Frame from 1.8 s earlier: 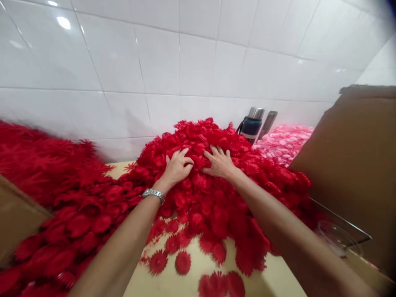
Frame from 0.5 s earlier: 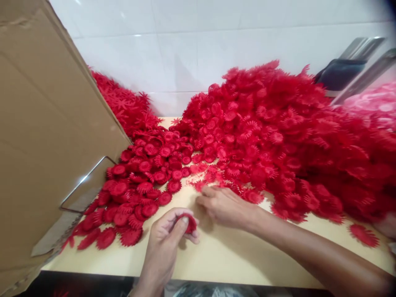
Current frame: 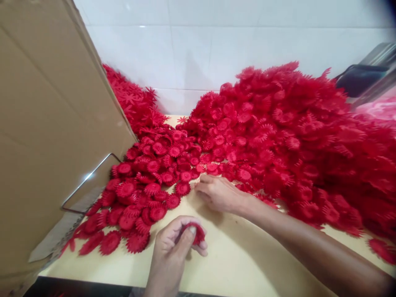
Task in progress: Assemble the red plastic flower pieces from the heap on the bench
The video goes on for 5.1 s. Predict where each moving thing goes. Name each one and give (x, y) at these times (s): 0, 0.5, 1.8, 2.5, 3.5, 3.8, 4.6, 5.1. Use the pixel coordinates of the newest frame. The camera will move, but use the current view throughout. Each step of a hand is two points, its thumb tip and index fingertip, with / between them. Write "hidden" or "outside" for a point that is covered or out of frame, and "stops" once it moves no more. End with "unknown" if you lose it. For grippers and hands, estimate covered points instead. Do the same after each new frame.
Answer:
stack of red plastic flower pieces: (195, 233) (200, 226) (228, 226) (227, 227) (218, 225) (201, 228) (173, 247) (171, 254)
left hand: (196, 224)/(200, 228) (203, 219)/(204, 222) (234, 222)/(228, 229) (231, 224)/(228, 235) (219, 223)/(222, 216) (199, 223)/(203, 222) (172, 242)/(186, 232) (162, 246)/(179, 234)
right hand: (207, 186)/(205, 190) (217, 172)/(214, 177) (254, 181)/(249, 186) (233, 219)/(239, 227) (225, 213)/(226, 221) (244, 172)/(242, 176) (179, 239)/(179, 248) (178, 245)/(177, 255)

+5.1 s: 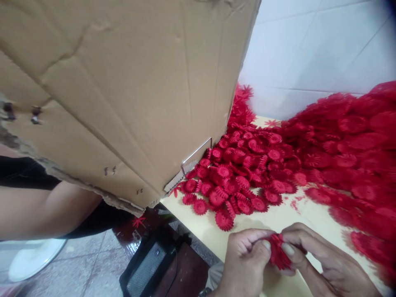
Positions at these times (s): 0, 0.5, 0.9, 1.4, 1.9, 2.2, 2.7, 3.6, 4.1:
stack of red plastic flower pieces: (278, 251) (273, 245) (284, 246) (297, 249) (293, 246) (308, 256) (322, 251) (322, 259) (309, 250)
red plastic flower piece: hidden hidden hidden (308, 235) (357, 233) (326, 239) hidden hidden hidden
left hand: (278, 237)/(291, 237) (288, 245)/(297, 244) (280, 240)/(288, 232) (291, 242)/(294, 233) (288, 234)/(291, 234) (307, 224)/(325, 254) (320, 243)/(315, 255) (326, 260)/(309, 268) (319, 243)/(291, 255)
right hand: (285, 247)/(280, 255) (282, 258)/(273, 247) (296, 243)/(291, 250) (314, 236)/(311, 247) (382, 241)/(376, 239) (348, 248)/(332, 243) (328, 253)/(323, 247) (335, 252)/(336, 268) (394, 191)/(385, 198)

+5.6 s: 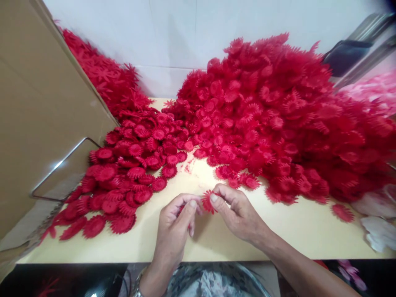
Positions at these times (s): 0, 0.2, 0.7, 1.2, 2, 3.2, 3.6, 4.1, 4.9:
stack of red plastic flower pieces: (197, 206) (184, 210) (187, 209) (200, 212) (198, 204) (196, 201) (202, 205) (189, 211) (173, 209)
red plastic flower piece: (209, 201) (209, 175) hidden hidden hidden hidden hidden hidden hidden
left hand: (196, 201)/(199, 203) (185, 194)/(191, 193) (193, 202)/(193, 212) (206, 209)/(203, 218) (198, 201)/(204, 192) (191, 192)/(199, 190) (206, 203)/(211, 198) (190, 203)/(200, 208) (170, 202)/(180, 200)
right hand: (212, 198)/(218, 213) (213, 170)/(218, 182) (214, 168)/(208, 168) (204, 202)/(205, 211) (197, 208)/(200, 202) (200, 201)/(200, 191) (207, 195)/(205, 204) (195, 207)/(190, 207) (214, 161)/(210, 152)

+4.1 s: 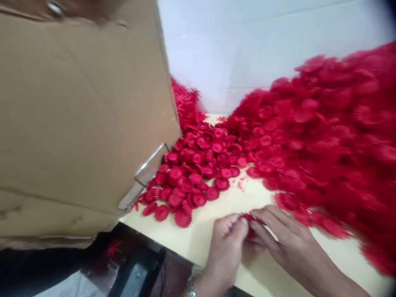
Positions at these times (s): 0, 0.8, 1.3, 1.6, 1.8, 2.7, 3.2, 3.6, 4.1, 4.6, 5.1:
stack of red plastic flower pieces: (249, 226) (231, 217) (267, 227) (287, 230) (292, 227) (296, 237) (280, 226) (270, 229) (281, 236) (270, 225) (286, 235)
left hand: (251, 217)/(262, 227) (230, 210)/(238, 211) (269, 229)/(277, 226) (282, 223)/(283, 218) (303, 233)/(297, 224) (297, 229)/(291, 244) (285, 226)/(278, 230) (278, 218)/(267, 232) (282, 228)/(276, 244) (276, 225)/(278, 234) (290, 228)/(290, 235)
right hand: (257, 224)/(248, 222) (282, 180)/(276, 170) (269, 221)/(266, 227) (291, 223)/(286, 227) (296, 221)/(292, 230) (301, 237)/(308, 249) (339, 170)/(329, 174) (298, 225)/(293, 233) (290, 227)/(300, 243) (332, 177)/(328, 182) (275, 243)/(280, 231)

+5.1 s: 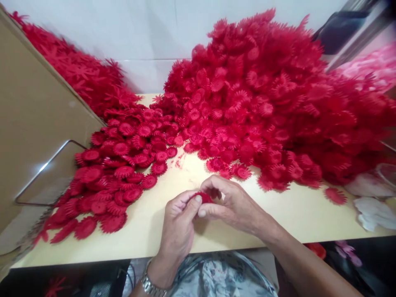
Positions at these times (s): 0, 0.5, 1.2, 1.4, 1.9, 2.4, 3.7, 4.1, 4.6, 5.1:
stack of red plastic flower pieces: (204, 200) (199, 201) (205, 204) (208, 200) (214, 201) (213, 204) (204, 206) (182, 195) (183, 205) (189, 204)
red plastic flower piece: hidden hidden hidden hidden hidden hidden (219, 208) (224, 201) (216, 203) (213, 206)
left hand: (204, 193)/(206, 199) (198, 193)/(193, 215) (202, 200)/(208, 206) (206, 202)/(203, 200) (217, 208)/(215, 205) (210, 200)/(210, 205) (213, 203)/(214, 208) (183, 189)/(183, 197) (193, 199)/(194, 196) (197, 200)/(195, 207)
right hand: (197, 210)/(201, 198) (197, 211)/(207, 209) (207, 205)/(203, 193) (208, 204)/(208, 202) (217, 196)/(221, 213) (210, 206)/(217, 212) (212, 204)/(224, 215) (225, 198)/(227, 206) (214, 195)/(222, 209) (216, 201)/(220, 210)

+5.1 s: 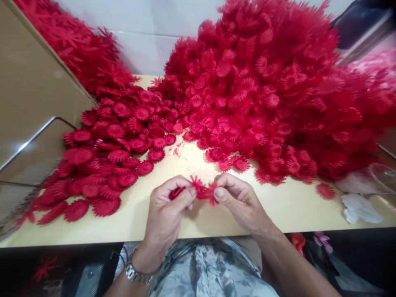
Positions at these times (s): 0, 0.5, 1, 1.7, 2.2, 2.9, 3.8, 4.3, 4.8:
stack of red plastic flower pieces: (187, 191) (181, 186) (195, 193) (182, 196) (175, 186) (186, 190) (176, 200) (180, 209) (186, 208)
red plastic flower piece: (212, 194) (213, 190) (205, 189) (213, 192) (218, 189) (214, 235) hidden hidden hidden
left hand: (196, 188)/(193, 195) (187, 183)/(184, 188) (198, 194)/(205, 191) (199, 190)/(200, 188) (183, 181)/(182, 183) (194, 182)/(195, 165) (181, 187)/(183, 182) (187, 195)/(190, 193) (196, 201)/(190, 187)
right hand: (215, 189)/(218, 198) (215, 180)/(222, 195) (200, 190)/(205, 193) (209, 178)/(222, 198) (223, 172)/(229, 193) (215, 178)/(206, 180) (208, 270)/(192, 265) unknown

